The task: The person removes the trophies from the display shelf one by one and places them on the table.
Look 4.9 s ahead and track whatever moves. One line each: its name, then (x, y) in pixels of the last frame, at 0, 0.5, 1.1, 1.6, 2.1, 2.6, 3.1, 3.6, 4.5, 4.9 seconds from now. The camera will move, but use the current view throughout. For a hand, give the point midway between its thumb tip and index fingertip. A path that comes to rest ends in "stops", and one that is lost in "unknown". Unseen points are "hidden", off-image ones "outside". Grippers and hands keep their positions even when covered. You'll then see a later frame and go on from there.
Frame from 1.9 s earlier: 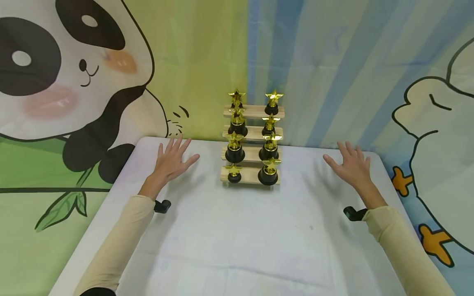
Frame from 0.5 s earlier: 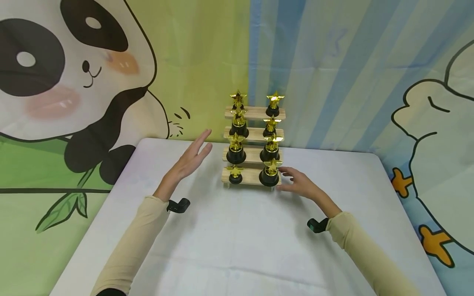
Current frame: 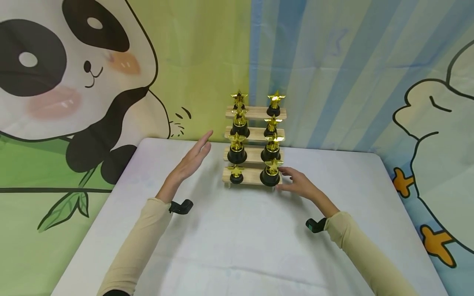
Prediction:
left hand: (208, 136) (203, 138) (224, 146) (250, 153) (267, 154) (274, 161) (278, 162) stops

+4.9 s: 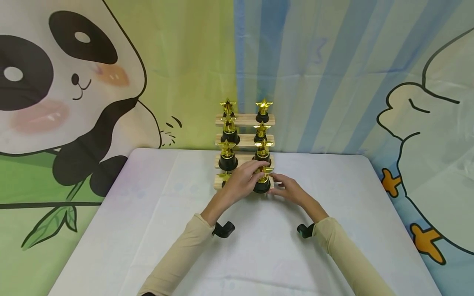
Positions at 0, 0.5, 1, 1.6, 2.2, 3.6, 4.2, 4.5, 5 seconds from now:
large gold star trophy: (263, 180) (265, 192) (268, 204) (270, 210) stops
left hand: (266, 170) (268, 183) (271, 194) (274, 200) (275, 203) (274, 203) (274, 202) (273, 200) (256, 188)

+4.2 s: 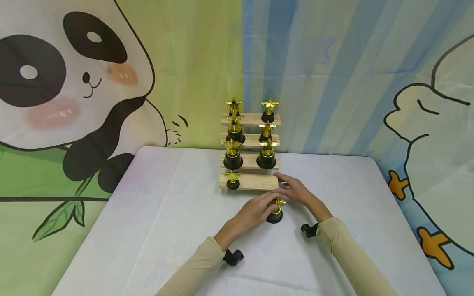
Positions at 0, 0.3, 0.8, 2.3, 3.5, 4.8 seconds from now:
small gold star trophy: (233, 181) (233, 181) (233, 181) (233, 182) (234, 183) (242, 191)
left hand: (278, 202) (278, 200) (261, 187) (233, 175) (232, 177) (241, 186)

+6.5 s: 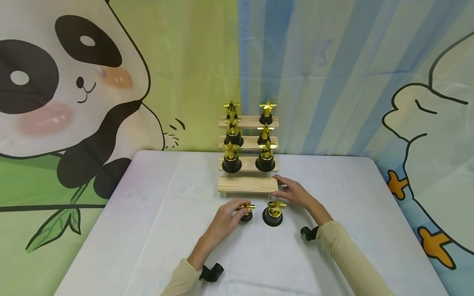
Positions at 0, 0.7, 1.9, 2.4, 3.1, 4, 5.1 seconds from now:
large gold star trophy: (266, 158) (266, 158) (266, 158) (266, 158) (266, 158) (267, 157) (247, 170)
left hand: (247, 208) (247, 212) (246, 217) (243, 208) (272, 144) (269, 144) (246, 157)

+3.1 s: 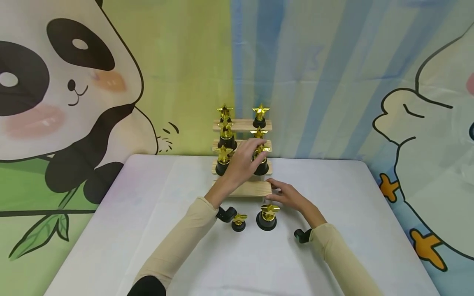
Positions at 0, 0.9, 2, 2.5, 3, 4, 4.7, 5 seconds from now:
large gold star trophy: (261, 162) (260, 161) (241, 173) (220, 186) (212, 200) (211, 217) stops
left hand: (265, 147) (262, 147) (239, 160) (216, 174) (210, 189) (210, 207) (209, 211) (210, 212)

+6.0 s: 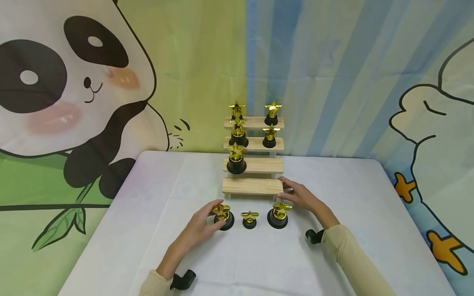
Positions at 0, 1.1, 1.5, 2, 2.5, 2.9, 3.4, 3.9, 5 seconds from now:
large gold star trophy: (236, 160) (236, 160) (236, 160) (237, 159) (237, 158) (236, 158) (224, 163) (210, 173) (195, 205)
left hand: (222, 213) (216, 148) (225, 142) (234, 146) (235, 148) (233, 147) (220, 151) (204, 164) (187, 197)

